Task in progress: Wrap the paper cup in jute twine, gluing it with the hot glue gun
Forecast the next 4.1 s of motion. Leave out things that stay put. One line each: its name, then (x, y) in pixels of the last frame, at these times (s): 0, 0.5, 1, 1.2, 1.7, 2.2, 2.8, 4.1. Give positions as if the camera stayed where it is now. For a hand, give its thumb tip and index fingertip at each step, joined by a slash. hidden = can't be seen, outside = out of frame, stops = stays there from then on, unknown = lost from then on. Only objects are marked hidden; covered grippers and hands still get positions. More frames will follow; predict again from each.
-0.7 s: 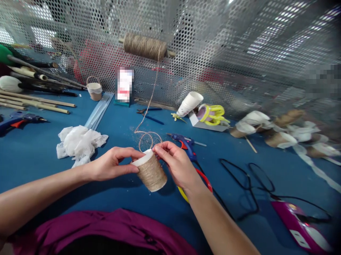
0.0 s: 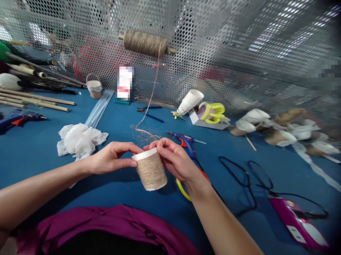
twine-wrapped paper cup: (150, 169) (140, 169) (138, 167) (138, 168) (139, 171) (142, 164) (142, 163) (142, 159)
blue hot glue gun: (186, 142) (186, 142) (186, 142) (186, 142) (186, 142) (186, 142) (186, 141) (172, 169)
jute twine strand: (148, 132) (144, 136) (142, 137) (140, 137) (139, 138) (136, 135) (134, 135) (132, 134)
left hand: (138, 164)/(145, 157) (142, 166)/(139, 163) (140, 164)/(136, 163) (139, 164)/(137, 163) (145, 161)/(139, 164) (139, 162)/(135, 165) (137, 161)/(132, 165) (136, 158)/(133, 160)
right hand: (156, 147)/(160, 150) (148, 152)/(151, 155) (148, 152)/(152, 158) (146, 152)/(150, 158) (144, 156)/(147, 161) (174, 135)/(174, 135) (186, 144)/(187, 142) (165, 175)/(165, 176)

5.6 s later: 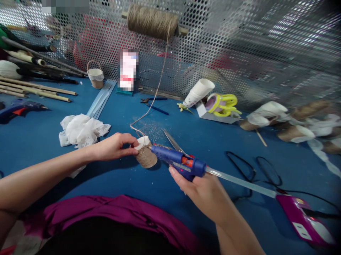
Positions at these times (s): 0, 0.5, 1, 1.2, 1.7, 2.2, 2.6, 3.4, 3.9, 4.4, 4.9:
right hand: (172, 167)/(173, 177) (172, 169)/(174, 181) (171, 169)/(169, 172) (169, 170)/(166, 171) (172, 169)/(170, 172) (174, 166)/(182, 183) (174, 166)/(183, 184) (175, 167)/(181, 184) (175, 167)/(184, 186) (175, 168)/(181, 184) (169, 172)/(167, 174)

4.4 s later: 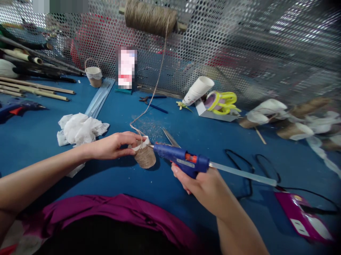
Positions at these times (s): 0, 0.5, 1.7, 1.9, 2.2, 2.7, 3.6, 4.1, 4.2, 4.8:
blue hot glue gun: (184, 158) (177, 165) (184, 157) (184, 154) (184, 157) (185, 156) (184, 153) (183, 161) stops
right hand: (174, 166)/(180, 182) (168, 170)/(166, 172) (175, 165)/(175, 175) (175, 162)/(177, 174) (174, 165)/(175, 175) (174, 164)/(178, 177) (174, 162)/(174, 168) (174, 169)/(172, 180) stops

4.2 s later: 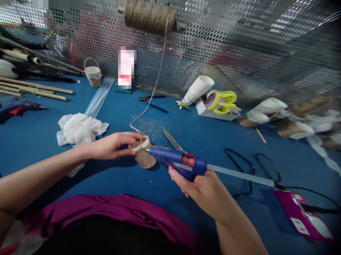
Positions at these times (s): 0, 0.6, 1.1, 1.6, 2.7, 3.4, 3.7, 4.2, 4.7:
twine-wrapped paper cup: (144, 153) (144, 153) (144, 153) (144, 153) (146, 158) (148, 160) (148, 161) (150, 163) (151, 163)
blue hot glue gun: (181, 162) (182, 161) (184, 152) (190, 146) (196, 134) stops
jute twine strand: (134, 127) (134, 127) (134, 127) (134, 126) (137, 127) (147, 121) (146, 121) (151, 122) (151, 123)
left hand: (135, 153)/(133, 156) (135, 153)/(134, 155) (136, 153)/(134, 155) (136, 153)/(133, 156) (138, 158)/(136, 159) (139, 157)/(137, 160) (137, 158)/(136, 161) (136, 159)/(134, 162) (135, 160)/(133, 163)
right hand: (173, 169)/(170, 179) (172, 169)/(173, 179) (174, 161)/(175, 169) (177, 154)/(175, 158) (147, 134)/(147, 143) (156, 140)/(159, 143) (155, 141)/(158, 145) (157, 140)/(157, 142) (155, 139)/(156, 145)

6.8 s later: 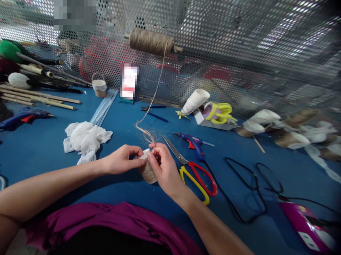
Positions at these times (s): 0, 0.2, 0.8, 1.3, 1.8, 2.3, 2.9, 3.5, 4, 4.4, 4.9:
twine-wrapped paper cup: (149, 168) (149, 168) (152, 185) (149, 158) (148, 159) stops
blue hot glue gun: (194, 142) (194, 142) (194, 142) (192, 142) (202, 139) (179, 162) (177, 163) (175, 165) (178, 164) stops
jute twine strand: (144, 131) (140, 135) (158, 120) (141, 126) (143, 125) (145, 126) stops
left hand: (148, 162)/(143, 165) (145, 164)/(142, 167) (148, 181)/(141, 182) (143, 156)/(140, 159) (142, 156)/(138, 160) stops
right hand: (150, 154)/(150, 157) (150, 153)/(151, 155) (162, 107)/(164, 108) (193, 144)/(196, 146) (189, 146)/(190, 147) (170, 169)/(171, 175) (171, 172)/(170, 182) (171, 170)/(167, 176) (172, 170)/(177, 186) stops

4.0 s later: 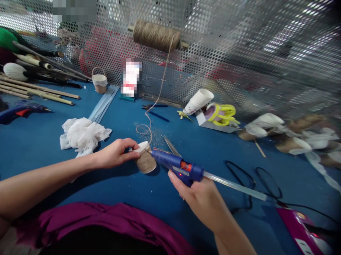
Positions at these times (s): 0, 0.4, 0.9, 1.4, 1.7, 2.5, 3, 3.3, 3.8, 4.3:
right hand: (172, 172)/(176, 189) (172, 172)/(180, 190) (173, 173)/(179, 188) (174, 169)/(177, 182) (174, 169)/(179, 183) (174, 170)/(176, 182) (174, 171)/(178, 188) stops

